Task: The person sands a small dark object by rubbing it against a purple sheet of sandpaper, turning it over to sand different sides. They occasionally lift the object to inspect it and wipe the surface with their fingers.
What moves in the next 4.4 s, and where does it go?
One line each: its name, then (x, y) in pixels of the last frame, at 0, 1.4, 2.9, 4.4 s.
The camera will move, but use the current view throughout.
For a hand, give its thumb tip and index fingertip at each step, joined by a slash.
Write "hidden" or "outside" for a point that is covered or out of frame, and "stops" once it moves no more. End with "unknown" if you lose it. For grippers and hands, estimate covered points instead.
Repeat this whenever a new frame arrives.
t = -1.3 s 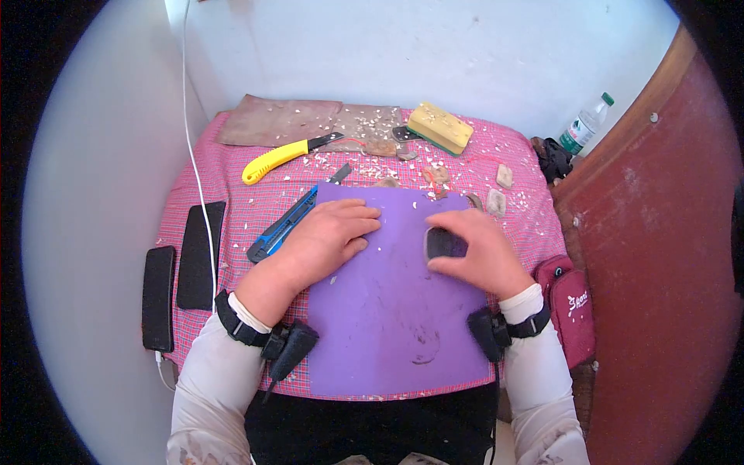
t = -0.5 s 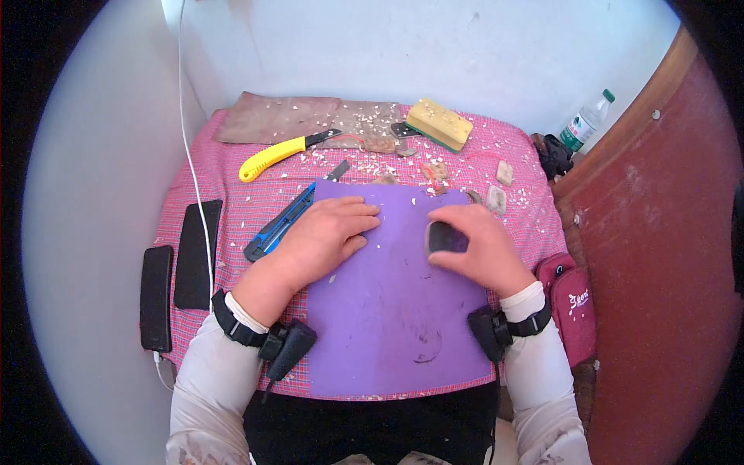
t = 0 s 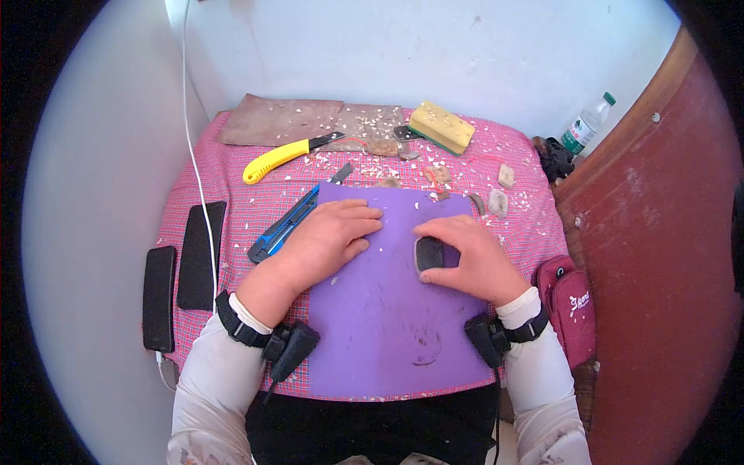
small dark stone piece: (429, 253) (444, 239) (425, 258) (443, 237)
right hand: (426, 275)/(422, 233) (436, 261)/(437, 222) (424, 279)/(416, 238) (438, 257)/(439, 217)

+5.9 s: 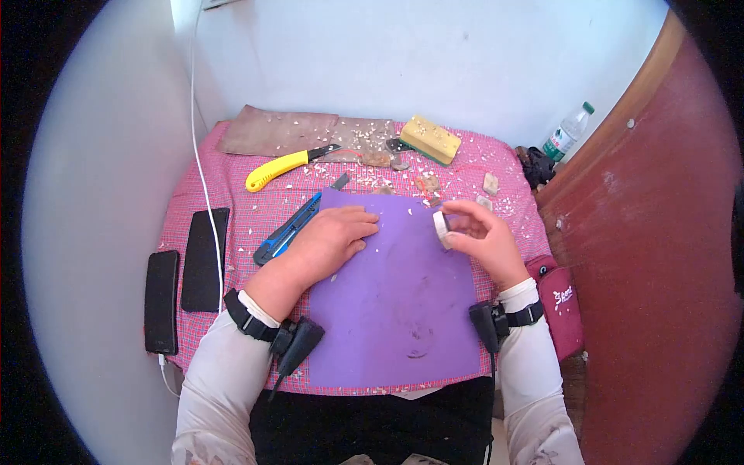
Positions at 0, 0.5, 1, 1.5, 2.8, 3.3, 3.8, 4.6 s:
small dark stone piece: (444, 229) (456, 236) (363, 299) (369, 298) (381, 268) (372, 252) (375, 257) (382, 274)
purple sandpaper sheet: (394, 288) (394, 288) (394, 288) (401, 284) (407, 285) stops
left hand: (361, 247)/(374, 228) (359, 247)/(370, 231) (359, 246)/(371, 229) (366, 313)/(370, 283) (381, 283)/(386, 263) (378, 275)/(377, 255) (372, 266)/(371, 243) (383, 288)/(388, 265)
right hand: (446, 238)/(443, 209) (484, 226)/(448, 217) (369, 319)/(380, 274) (452, 363)/(460, 349) (469, 363)/(468, 345) stops

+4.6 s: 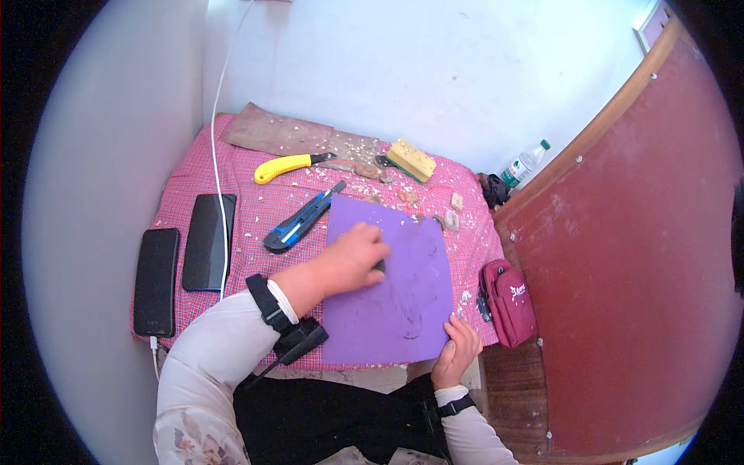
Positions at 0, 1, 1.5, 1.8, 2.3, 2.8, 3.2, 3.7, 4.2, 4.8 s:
small dark stone piece: (377, 265) (360, 239) (381, 272) (368, 253) (378, 269) (360, 243) (359, 241) (378, 268) (371, 257) (375, 264)
left hand: (377, 277)/(382, 257) (362, 250)/(362, 230) (374, 269)/(378, 249) (367, 265)/(370, 246) (378, 283)/(387, 259) (364, 262)/(372, 238) (360, 254)/(368, 229) (374, 275)/(385, 250) (368, 268)/(378, 246) (372, 274)/(386, 250)

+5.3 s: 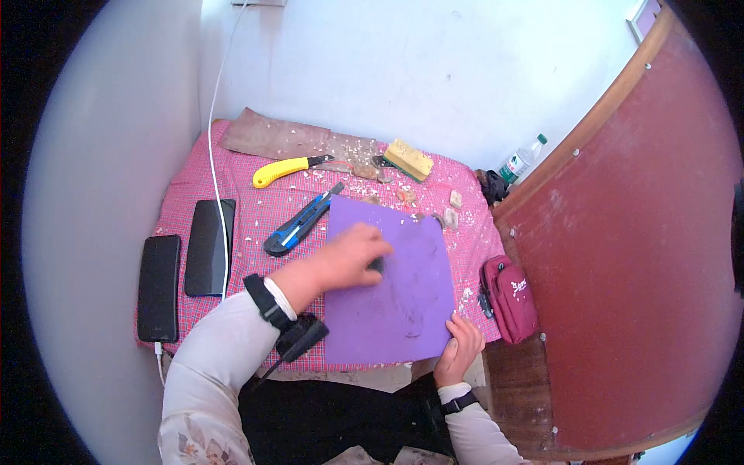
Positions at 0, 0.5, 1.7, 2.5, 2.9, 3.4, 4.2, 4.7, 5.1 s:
small dark stone piece: (375, 265) (356, 239) (363, 247) (379, 269) (383, 277) (373, 260) (369, 254) (374, 263) (385, 282)
left hand: (372, 276)/(385, 250) (357, 251)/(365, 225) (361, 258)/(372, 231) (376, 279)/(389, 254) (381, 287)/(395, 262) (370, 277)/(384, 249) (372, 275)/(384, 251) (375, 279)/(388, 250) (378, 287)/(393, 261)

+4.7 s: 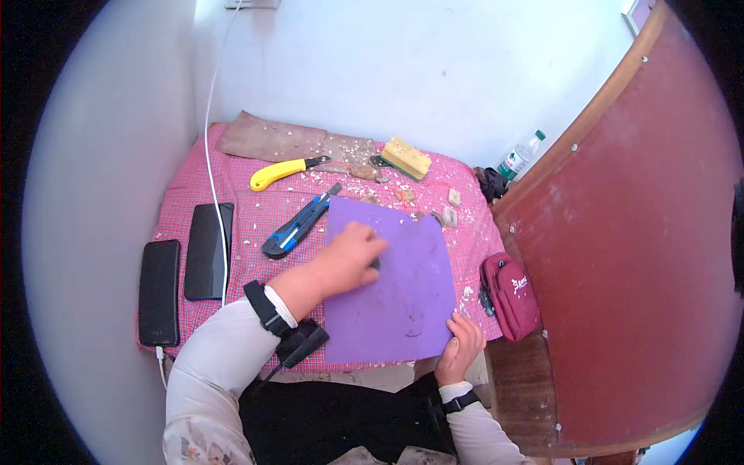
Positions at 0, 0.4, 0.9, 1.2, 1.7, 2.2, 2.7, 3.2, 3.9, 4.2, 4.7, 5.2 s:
small dark stone piece: (373, 263) (384, 282) (374, 263) (385, 281) (362, 250) (375, 270) (385, 285) (366, 253) (368, 256) (372, 262) (353, 235) (369, 215)
purple sandpaper sheet: (388, 281) (388, 280) (388, 281) (389, 281) (389, 281) (388, 281) (389, 281) (389, 281) (389, 278) (397, 288) (385, 259) (380, 252)
left hand: (374, 279)/(387, 250) (378, 287)/(392, 261) (374, 277)/(386, 247) (383, 293)/(397, 269) (361, 260)/(373, 231) (372, 281)/(386, 256) (383, 298)/(400, 273) (365, 266)/(378, 235) (370, 272)/(384, 244) (371, 275)/(385, 243) (354, 246)/(363, 214) (368, 227)/(364, 194)
right hand: (452, 337)/(449, 321) (451, 337)/(450, 321) (453, 338)/(450, 322) (451, 338)/(450, 322) (454, 338)/(451, 322) (451, 336)/(450, 321) (453, 338)/(450, 323) (453, 338)/(450, 323) (454, 333)/(454, 322) (463, 275)/(465, 271) (441, 249)/(449, 249) (418, 208)/(424, 208)

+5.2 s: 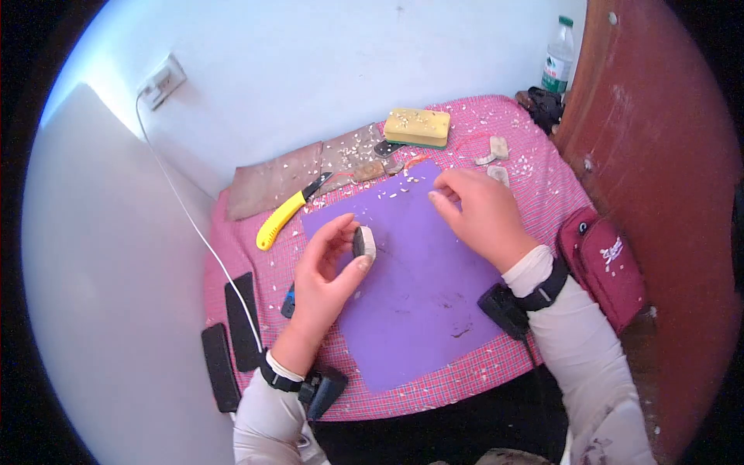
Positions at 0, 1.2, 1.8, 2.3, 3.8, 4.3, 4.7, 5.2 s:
small dark stone piece: (364, 243) (426, 245) (416, 263) (417, 261) (436, 243) (443, 244) (439, 249) (444, 238)
left hand: (365, 260)/(349, 218) (322, 249)/(312, 238) (328, 258)/(321, 239) (330, 246)/(317, 219) (333, 248)/(325, 246) stops
right hand: (432, 201)/(445, 194) (430, 264)/(425, 228) (416, 285)/(408, 244) (420, 282)/(413, 247) (444, 258)/(436, 233) (451, 257)/(443, 234) (446, 262)/(435, 238) (447, 258)/(438, 233)

